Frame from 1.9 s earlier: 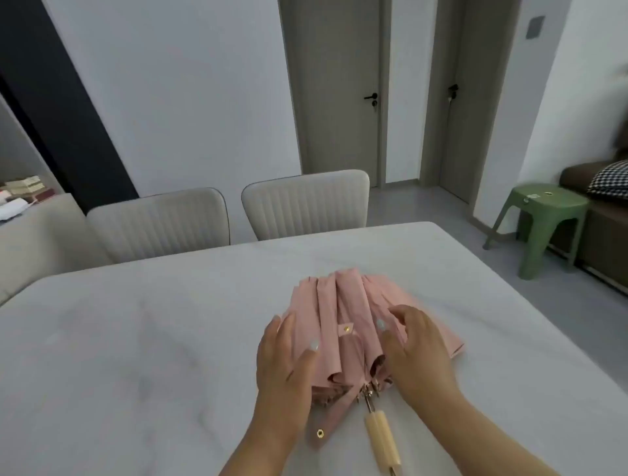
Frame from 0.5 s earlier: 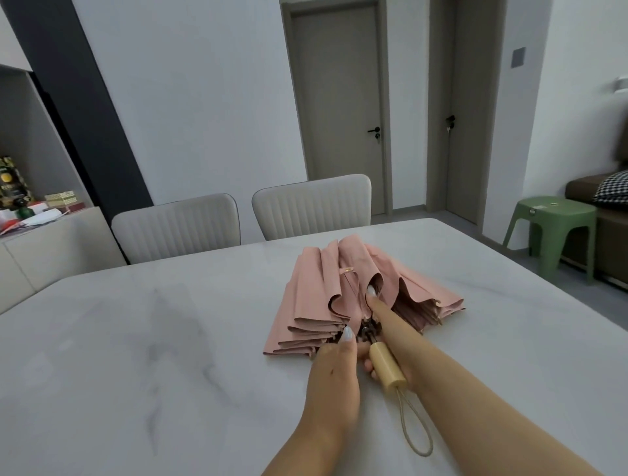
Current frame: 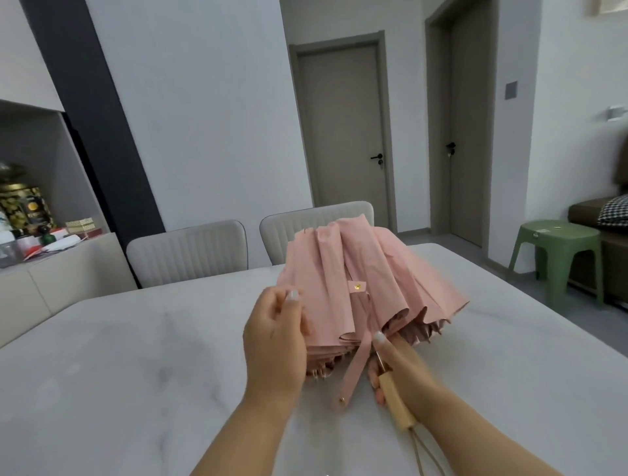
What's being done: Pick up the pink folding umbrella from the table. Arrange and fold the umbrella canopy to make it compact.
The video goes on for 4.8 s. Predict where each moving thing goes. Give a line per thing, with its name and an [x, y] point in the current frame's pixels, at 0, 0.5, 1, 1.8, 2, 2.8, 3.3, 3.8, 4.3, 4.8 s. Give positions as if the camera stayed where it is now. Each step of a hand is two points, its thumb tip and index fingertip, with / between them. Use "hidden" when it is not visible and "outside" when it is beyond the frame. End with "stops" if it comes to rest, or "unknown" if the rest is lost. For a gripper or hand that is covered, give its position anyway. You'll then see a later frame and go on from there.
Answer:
pink folding umbrella: [361, 299] [356, 292] [353, 292] [351, 297] [349, 297] [347, 295] [348, 299] stops
left hand: [293, 291]/[305, 303] [309, 196]/[300, 212] [312, 181]/[307, 208] [332, 172]/[307, 200] [321, 160]/[314, 198] [315, 165]/[315, 182] [307, 181]/[309, 185] [300, 189]/[298, 194] [298, 212]/[285, 215] [312, 225]/[311, 228]
right hand: [367, 331]/[367, 352] [374, 352]/[362, 322] [376, 361]/[359, 325] [372, 346]/[356, 347] [370, 347]/[355, 349] [372, 341]/[353, 345] [371, 339]/[361, 356] [370, 341]/[365, 366] [368, 336]/[361, 359] [370, 329]/[363, 356]

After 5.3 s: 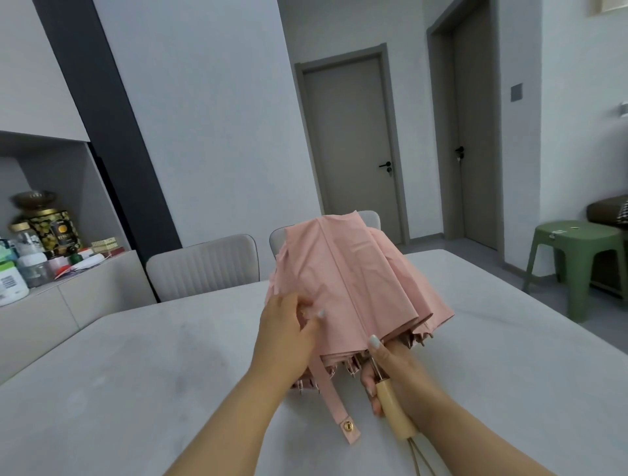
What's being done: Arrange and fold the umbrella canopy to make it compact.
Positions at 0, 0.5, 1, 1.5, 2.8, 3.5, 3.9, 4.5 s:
pink folding umbrella: [353, 299] [349, 302] [373, 293] [368, 288] [354, 289] [349, 293] stops
left hand: [320, 311]/[311, 303] [347, 299]/[319, 301] [315, 281]/[275, 267] [336, 184]/[322, 204] [316, 185]/[320, 197] [319, 194]/[307, 206] [304, 192]/[310, 210] [304, 220]/[295, 218]
right hand: [360, 333]/[363, 369] [350, 340]/[353, 368] [365, 338]/[372, 350] [361, 341]/[369, 354] [346, 354]/[351, 347] [337, 367]/[348, 355] [338, 368]/[349, 347] [334, 371]/[348, 349]

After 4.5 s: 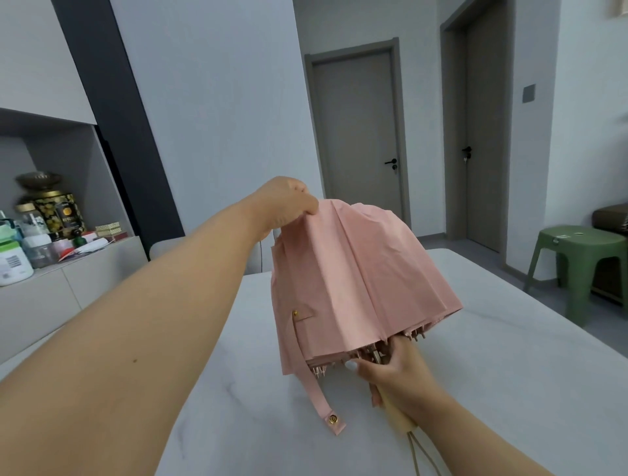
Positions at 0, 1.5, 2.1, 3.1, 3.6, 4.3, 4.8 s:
pink folding umbrella: [355, 289] [332, 272] [364, 289] [368, 279] [363, 280] [346, 293] [347, 291]
left hand: [314, 211]/[305, 209] [323, 249]/[293, 261] [353, 269]/[327, 279] [354, 162]/[352, 206] [349, 169]/[333, 193] [345, 183]/[340, 188] [350, 169]/[357, 178]
right hand: [339, 363]/[353, 341] [360, 329]/[359, 337] [362, 329]/[349, 355] [361, 339]/[360, 362] [364, 352]/[361, 375] [349, 351]/[346, 367] [349, 350]/[348, 374]

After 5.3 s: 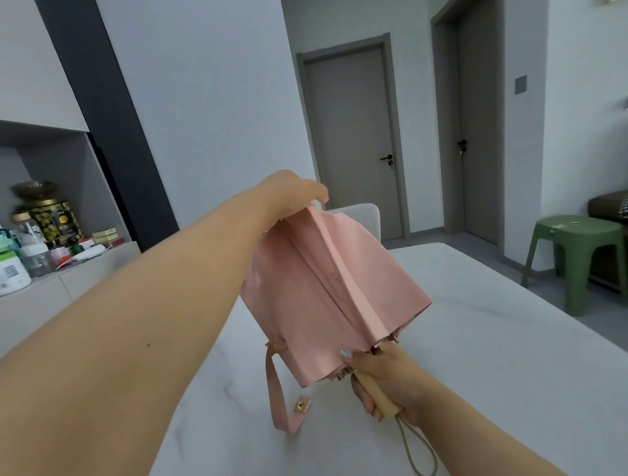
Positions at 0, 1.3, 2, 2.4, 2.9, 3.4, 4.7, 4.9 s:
pink folding umbrella: [330, 296] [330, 296] [339, 289] [357, 288] [355, 283] [348, 284] [342, 292] [337, 294]
left hand: [328, 199]/[310, 202] [313, 203]/[314, 200] [282, 233]/[277, 216] [322, 246]/[312, 220] [339, 257]/[324, 276] [327, 269]/[325, 276] [313, 207]/[306, 205] [314, 210]/[310, 211]
right hand: [337, 353]/[341, 375] [337, 353]/[337, 373] [343, 336]/[337, 366] [347, 336]/[350, 360] [350, 339]/[352, 357] [344, 325]/[367, 332] [339, 352]/[344, 369] [337, 352]/[345, 368]

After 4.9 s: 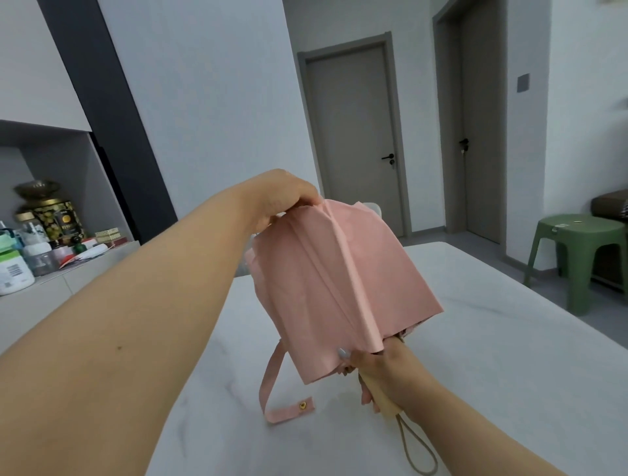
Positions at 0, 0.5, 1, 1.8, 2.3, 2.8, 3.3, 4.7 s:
left hand: [316, 209]/[312, 210] [323, 210]/[316, 214] [313, 188]/[314, 204] [312, 185]/[304, 199] [307, 220]/[311, 215] [304, 172]/[309, 156] [304, 215]/[299, 216] [282, 209]/[296, 213]
right hand: [339, 350]/[347, 367] [341, 354]/[349, 366] [353, 363]/[351, 374] [339, 357]/[344, 363] [339, 357]/[345, 359] [344, 354]/[350, 360] stops

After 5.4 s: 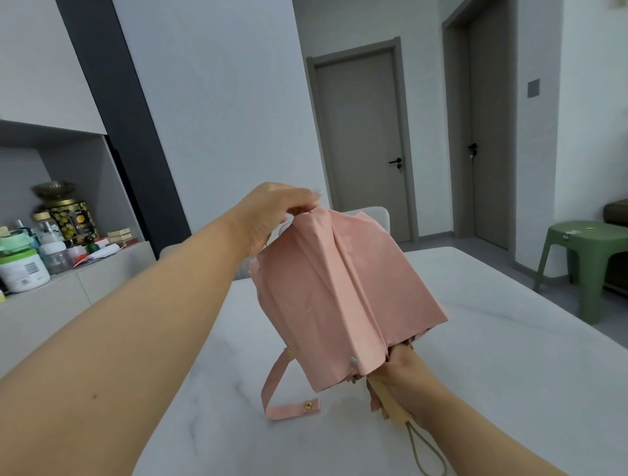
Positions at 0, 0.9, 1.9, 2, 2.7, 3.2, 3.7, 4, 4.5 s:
pink folding umbrella: [343, 300] [352, 297] [365, 292] [361, 293] [362, 291] [361, 292] [363, 293] [353, 297] [354, 294]
left hand: [321, 198]/[322, 216] [315, 219]/[304, 224] [350, 266]/[307, 273] [347, 267]/[322, 282] [332, 269]/[336, 281] [331, 261]/[333, 281] [325, 177]/[319, 220] [327, 175]/[323, 216] [320, 190]/[319, 205]
right hand: [354, 368]/[356, 371] [362, 367]/[359, 369] [358, 343]/[359, 361] [357, 343]/[358, 361] [352, 346]/[344, 366] [353, 348]/[357, 362] [351, 352]/[356, 358] [349, 354]/[352, 361] [351, 354]/[356, 366]

